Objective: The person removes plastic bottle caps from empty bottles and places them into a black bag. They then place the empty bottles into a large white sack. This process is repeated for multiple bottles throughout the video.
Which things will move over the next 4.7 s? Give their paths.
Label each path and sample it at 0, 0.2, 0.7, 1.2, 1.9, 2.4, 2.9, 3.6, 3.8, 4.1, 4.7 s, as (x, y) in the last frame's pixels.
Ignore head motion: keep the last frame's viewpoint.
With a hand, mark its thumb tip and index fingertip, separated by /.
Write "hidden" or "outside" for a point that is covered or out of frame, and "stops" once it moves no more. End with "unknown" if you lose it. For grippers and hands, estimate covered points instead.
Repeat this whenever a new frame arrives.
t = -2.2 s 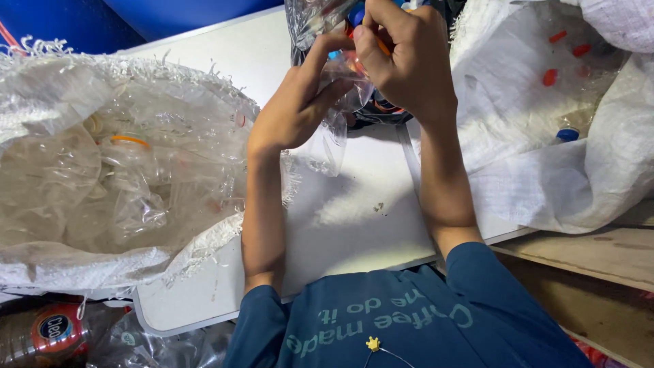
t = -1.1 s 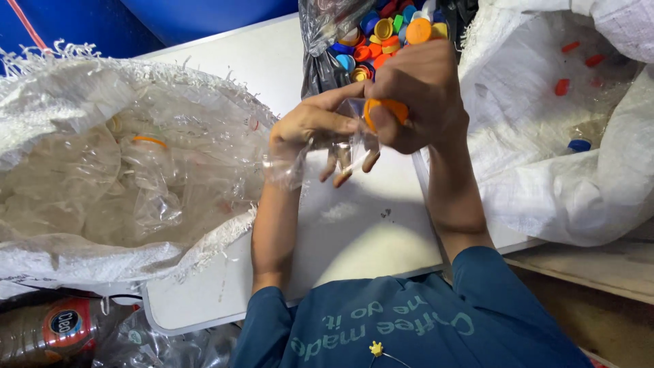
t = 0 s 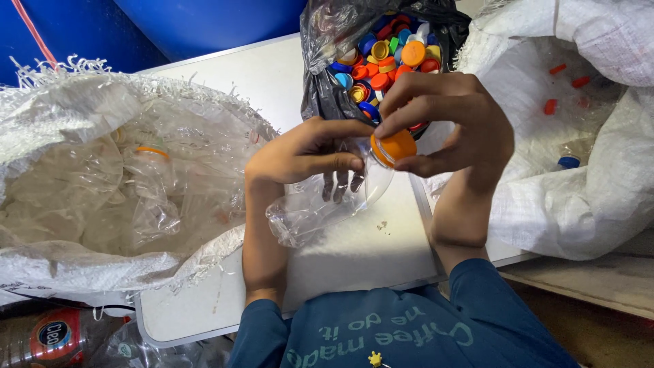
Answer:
clear crumpled bottle with orange neck ring: (329, 196) (337, 189) (368, 188) (402, 177) (402, 177) (402, 177) (386, 208) (397, 118) (392, 121) (420, 118) (425, 119)
wide orange bottle cap: (394, 146) (403, 144) (428, 56) (412, 54) (398, 62) stops
left hand: (359, 162)/(378, 133) (358, 169)/(379, 141) (379, 173)/(396, 169) (404, 109)/(400, 95) (405, 110)/(396, 69) (367, 212)/(397, 183) (363, 220)/(389, 190) (373, 93)/(382, 68) (358, 82)/(375, 62) (374, 141)/(398, 117) (384, 153)/(411, 136)
right hand: (399, 165)/(389, 125) (414, 169)/(407, 144) (421, 76)/(425, 45) (412, 70)/(416, 42) (423, 59)/(415, 33) (420, 61)/(412, 35) (418, 61)/(413, 36) (383, 95)/(375, 70) (374, 104)/(371, 65) (388, 93)/(389, 64) (414, 99)/(412, 88)

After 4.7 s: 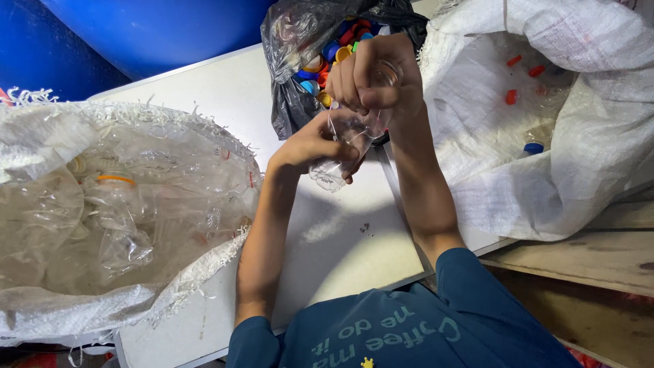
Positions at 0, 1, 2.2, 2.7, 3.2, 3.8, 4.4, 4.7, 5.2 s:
clear crumpled bottle with orange neck ring: (352, 133) (338, 147) (346, 152) (344, 158) (365, 156) (361, 164) (356, 148) (364, 136) (367, 248)
left hand: (351, 160)/(376, 142) (358, 150)/(348, 139) (352, 138)/(342, 109) (335, 119)/(334, 110) (357, 135)/(352, 117) (347, 136)/(343, 131) (321, 121)/(337, 110) (361, 189)/(340, 116) (354, 255)/(370, 185)
right hand: (368, 107)/(367, 96) (332, 116)/(347, 111) (404, 139)/(397, 98) (393, 178)/(369, 122) (428, 168)/(397, 114) (423, 192)/(389, 130) (426, 173)/(397, 119) (438, 174)/(418, 118) (413, 323)/(428, 317)

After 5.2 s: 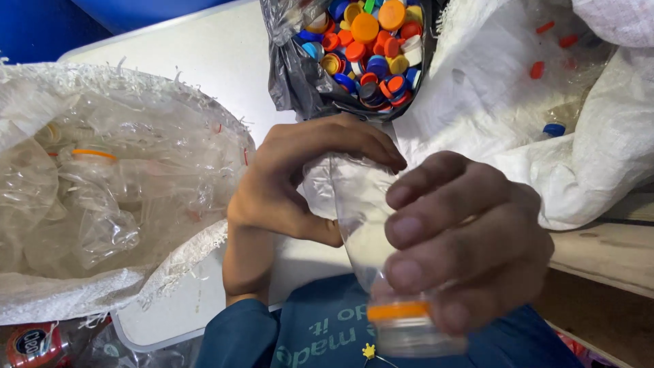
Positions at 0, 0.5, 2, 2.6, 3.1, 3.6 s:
clear crumpled bottle with orange neck ring: (373, 235) (394, 276) (248, 116) (134, 158) stops
left hand: (353, 234)/(376, 156) (372, 270)/(400, 199) (219, 165)/(163, 126) outside outside outside
right hand: (417, 312)/(436, 310) (462, 356)/(468, 360) (213, 166)/(187, 104) (101, 201)/(36, 198) (120, 209)/(67, 200) (100, 210)/(39, 197)

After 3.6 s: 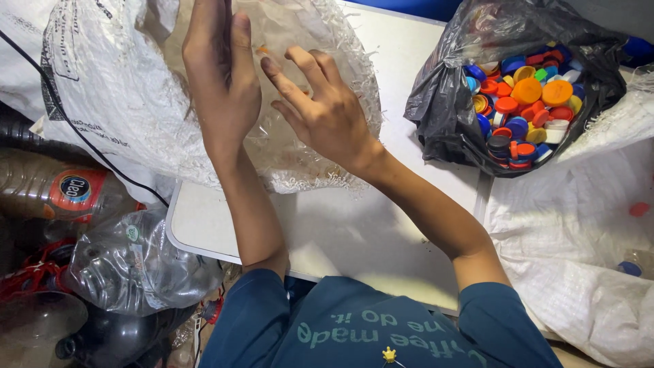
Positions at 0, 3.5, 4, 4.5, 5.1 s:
clear bottle with red neck ring: hidden hidden outside outside (619, 168)
left hand: (240, 13)/(243, 9) outside outside (650, 236)/outside (535, 189)/(609, 119)

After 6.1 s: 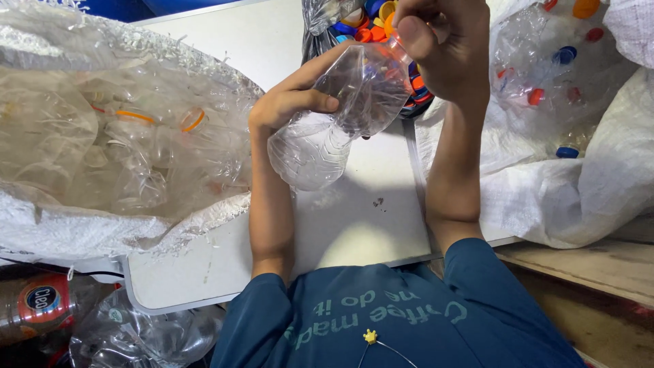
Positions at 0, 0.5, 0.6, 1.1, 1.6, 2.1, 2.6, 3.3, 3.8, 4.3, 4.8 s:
clear bottle with red neck ring: (339, 114) (332, 114) (329, 115) (345, 121) (363, 163) (349, 174) (349, 174) (349, 174) (349, 174) (357, 165) (336, 89)
small red bottle cap: (403, 37) (398, 30) (398, 33) (414, 3) (393, 8) (379, 23) (383, 21) (371, 21) (372, 25) hidden hidden
left hand: (330, 108)/(349, 45) (322, 112)/(342, 42) (322, 116)/(343, 44) (342, 148)/(367, 70) (355, 170)/(378, 122) (361, 76)/(354, 35) (357, 84)/(349, 42) (356, 84)/(348, 46) (375, 152)/(373, 123) (359, 177)/(379, 132) (329, 98)/(339, 16)
right hand: (403, 28)/(405, 25) (403, 46)/(409, 27) (402, 47)/(412, 35) (413, 21)/(421, 1) (397, 10)/outside (378, 33)/(371, 13) (377, 25)/(382, 12) (366, 26)/(365, 11) (371, 32)/(361, 16) (356, 25)/(350, 6) (381, 76)/outside

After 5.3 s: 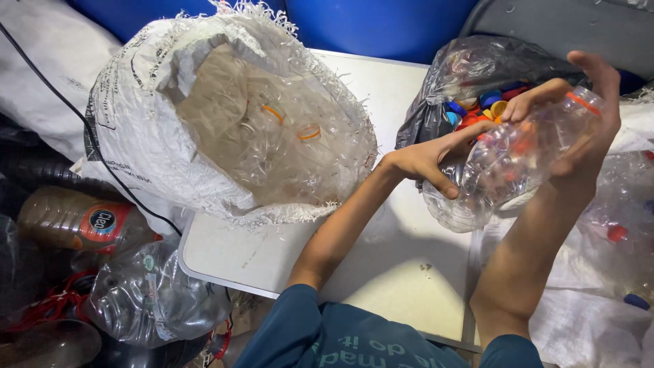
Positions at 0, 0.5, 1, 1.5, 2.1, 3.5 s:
clear bottle with red neck ring: (506, 158) (507, 173) (519, 157) (493, 184) (485, 184) (437, 104)
left hand: (455, 201)/(501, 128) (438, 216)/(499, 134) (481, 211)/(515, 119) (426, 199)/(479, 164) (453, 209)/(505, 151) (439, 153)/(420, 59)
right hand: (544, 165)/(569, 60) (559, 173)/(561, 134) (538, 127)/(556, 117) (564, 191)/(548, 136) (521, 180)/(517, 162) (488, 113)/(490, 45)

